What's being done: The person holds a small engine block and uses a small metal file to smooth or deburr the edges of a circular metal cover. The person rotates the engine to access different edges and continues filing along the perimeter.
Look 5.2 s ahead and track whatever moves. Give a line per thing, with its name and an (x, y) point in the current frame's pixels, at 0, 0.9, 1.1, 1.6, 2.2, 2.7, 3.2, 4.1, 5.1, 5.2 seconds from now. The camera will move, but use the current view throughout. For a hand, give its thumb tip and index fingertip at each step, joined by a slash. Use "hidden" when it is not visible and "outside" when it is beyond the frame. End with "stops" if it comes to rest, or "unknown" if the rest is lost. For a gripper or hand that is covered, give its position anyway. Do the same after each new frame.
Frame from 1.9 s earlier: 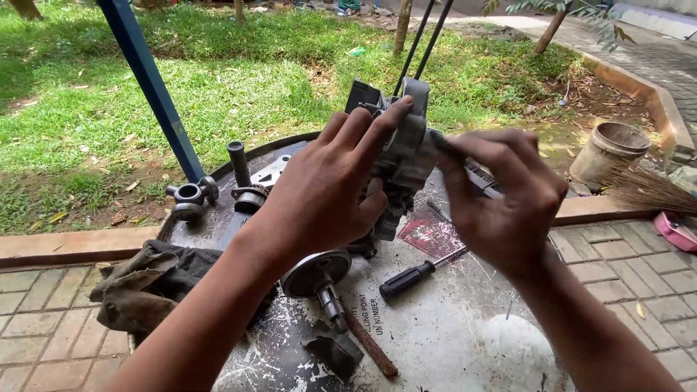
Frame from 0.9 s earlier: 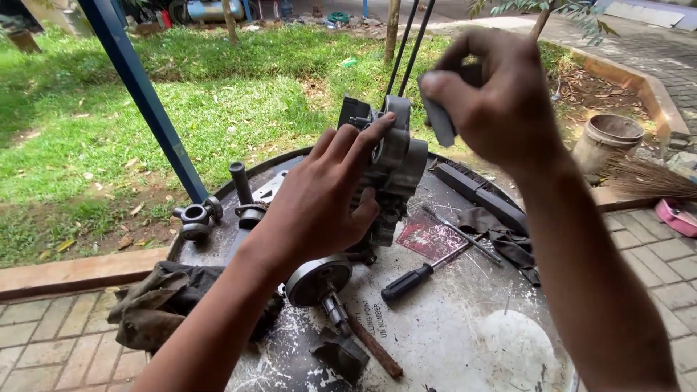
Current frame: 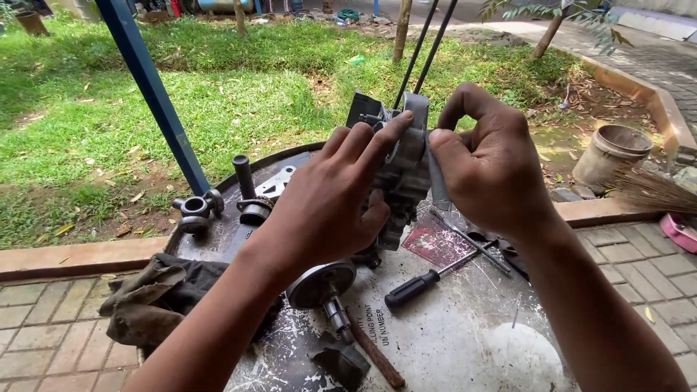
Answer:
right hand: (436, 132)/(445, 145) (433, 140)/(445, 150) (429, 127)/(435, 133) (433, 130)/(444, 141) (428, 137)/(439, 147) (431, 134)/(440, 141) (430, 131)/(447, 137) (429, 124)/(447, 134) (427, 138)/(445, 151) (428, 128)/(445, 138)

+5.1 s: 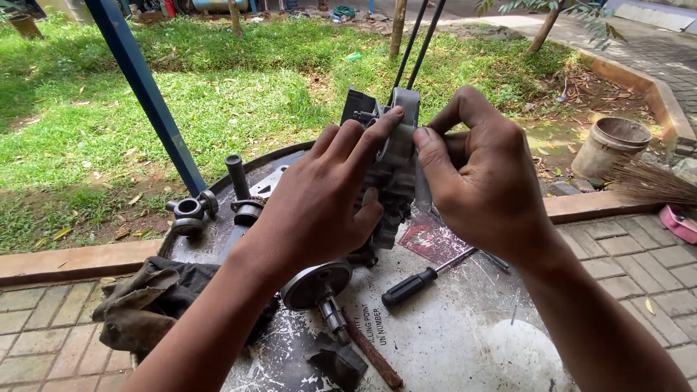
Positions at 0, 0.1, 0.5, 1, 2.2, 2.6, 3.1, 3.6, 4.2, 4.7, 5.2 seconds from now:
folded gray sandpaper strip: (423, 180) (421, 170) (425, 169) (423, 170) (440, 99) (428, 127) (428, 129) (428, 132) (430, 125) (423, 144) (423, 138)
right hand: (417, 134)/(436, 147) (418, 124)/(435, 133) (419, 123)/(438, 135) (419, 124)/(438, 136) (442, 125)/(439, 121) (418, 169)/(415, 159) (421, 164)/(421, 151) (412, 157)/(418, 154) (423, 151)/(426, 148) (415, 173)/(420, 168) (414, 161)/(413, 156)

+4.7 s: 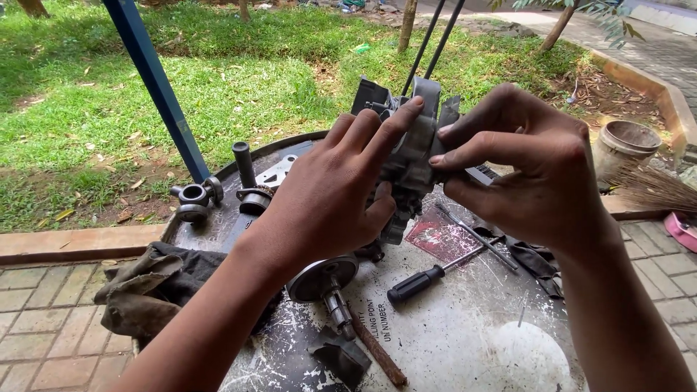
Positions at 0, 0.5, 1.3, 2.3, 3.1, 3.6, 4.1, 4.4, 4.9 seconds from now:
folded gray sandpaper strip: (443, 137) (444, 130) (448, 125) (452, 99) (449, 120) (448, 109) (447, 117) (448, 121) (459, 109)
right hand: (433, 167)/(439, 161) (432, 154)/(433, 149) (428, 154)/(434, 151) (471, 101)/(454, 95) (461, 118)/(448, 117) (457, 108)/(451, 103) (457, 118)/(446, 113) (461, 121)/(450, 116) (452, 126)/(440, 127)

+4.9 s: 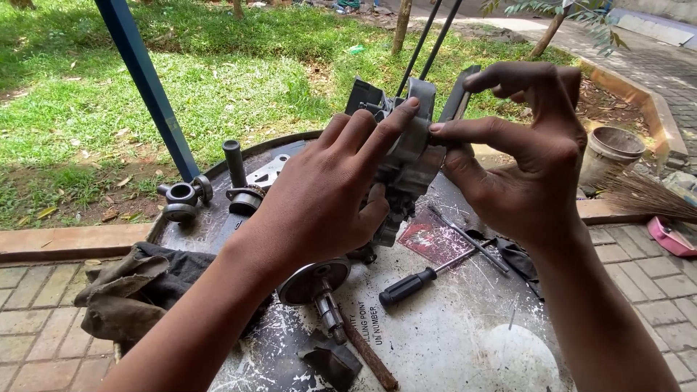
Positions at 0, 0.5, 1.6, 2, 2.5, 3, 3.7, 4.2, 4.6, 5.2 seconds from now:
folded gray sandpaper strip: (453, 111) (436, 125) (440, 129) (439, 146) (431, 157) (421, 172) (430, 184) (425, 188) (426, 184) (428, 174)
right hand: (446, 129)/(434, 129) (447, 146)/(431, 148) (435, 159)/(428, 161) (433, 164)/(426, 162) (440, 138)/(453, 125) (439, 139)/(449, 145) (441, 144)/(445, 146) (438, 150)/(445, 157) (438, 142)/(443, 152) (443, 132)/(448, 140)

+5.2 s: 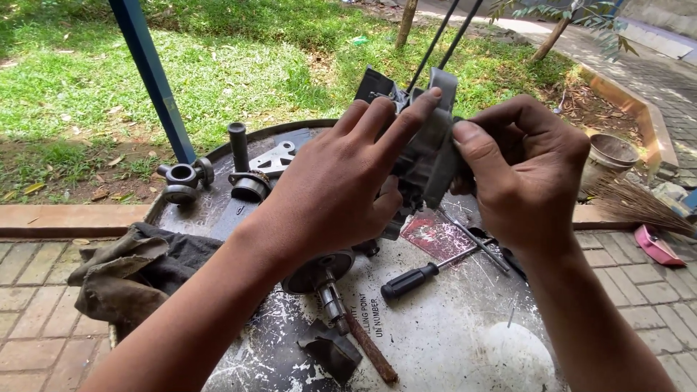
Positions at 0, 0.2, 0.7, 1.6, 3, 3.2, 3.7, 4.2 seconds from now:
folded gray sandpaper strip: (443, 167) (439, 180) (443, 164) (436, 178) (444, 160) (436, 177) (468, 128) (455, 164)
left hand: (384, 185)/(436, 89) (386, 187)/(436, 91) (387, 185)/(437, 87) (387, 184)/(436, 91) (386, 191)/(431, 90) (387, 189)/(429, 90) (385, 186)/(420, 88) (382, 183)/(420, 90)
right hand: (462, 125)/(467, 133) (454, 140)/(463, 154) (461, 121)/(464, 134) (453, 135)/(460, 148) (457, 110)/(462, 132) (449, 128)/(459, 147) (485, 79)/(493, 100) (470, 121)/(477, 134)

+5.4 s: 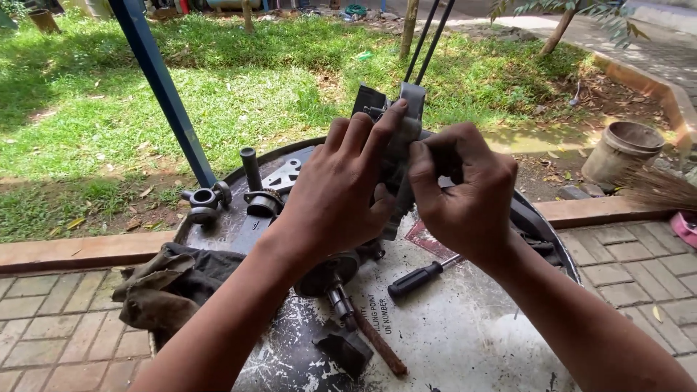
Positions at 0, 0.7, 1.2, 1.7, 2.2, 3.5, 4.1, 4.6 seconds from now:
folded gray sandpaper strip: (406, 187) (410, 180) (397, 193) (395, 190) (430, 159) (433, 164) (430, 172) (422, 157)
left hand: (390, 196)/(398, 105) (380, 195)/(398, 105) (379, 191)/(399, 101) (370, 193)/(398, 104) (370, 190)/(396, 103) (377, 191)/(395, 104) stops
right hand: (417, 145)/(427, 160) (423, 138)/(430, 150) (410, 152)/(420, 165) (403, 151)/(415, 163) (431, 127)/(439, 130) (425, 132)/(433, 137) (420, 139)/(428, 140) (419, 150)/(413, 142)

